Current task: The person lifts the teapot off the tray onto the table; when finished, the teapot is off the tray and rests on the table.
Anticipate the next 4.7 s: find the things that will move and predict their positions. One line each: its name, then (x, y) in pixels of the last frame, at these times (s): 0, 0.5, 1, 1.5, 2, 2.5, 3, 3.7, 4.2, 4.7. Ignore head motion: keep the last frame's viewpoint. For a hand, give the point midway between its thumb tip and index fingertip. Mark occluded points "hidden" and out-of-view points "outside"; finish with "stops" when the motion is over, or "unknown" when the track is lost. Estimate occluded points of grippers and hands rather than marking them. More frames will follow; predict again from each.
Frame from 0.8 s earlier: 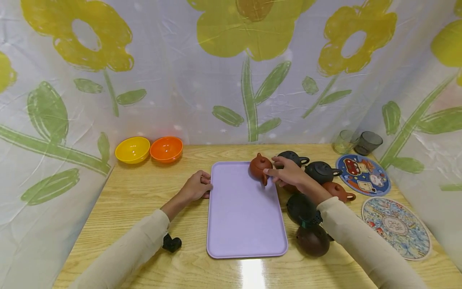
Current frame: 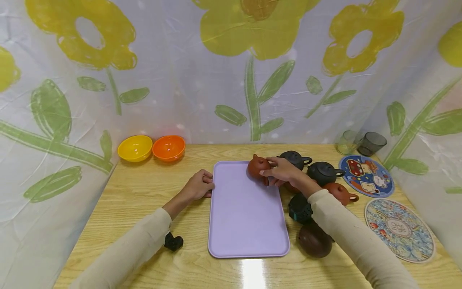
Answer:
right hand: (258, 165) (255, 168) (257, 179) (256, 178) (256, 177) (254, 177) (255, 175) (257, 173) (261, 175) (267, 180)

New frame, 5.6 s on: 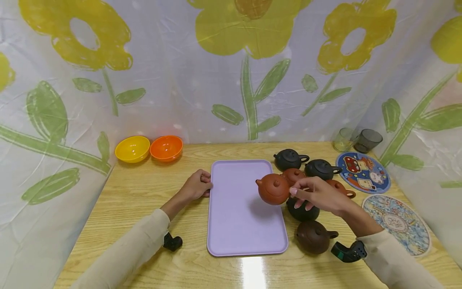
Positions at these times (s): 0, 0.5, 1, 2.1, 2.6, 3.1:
round red-brown clay teapot: (274, 189) (296, 196) (320, 204) (344, 218) stops
right hand: (285, 193) (309, 200) (331, 206) (357, 220) (352, 220) (352, 219)

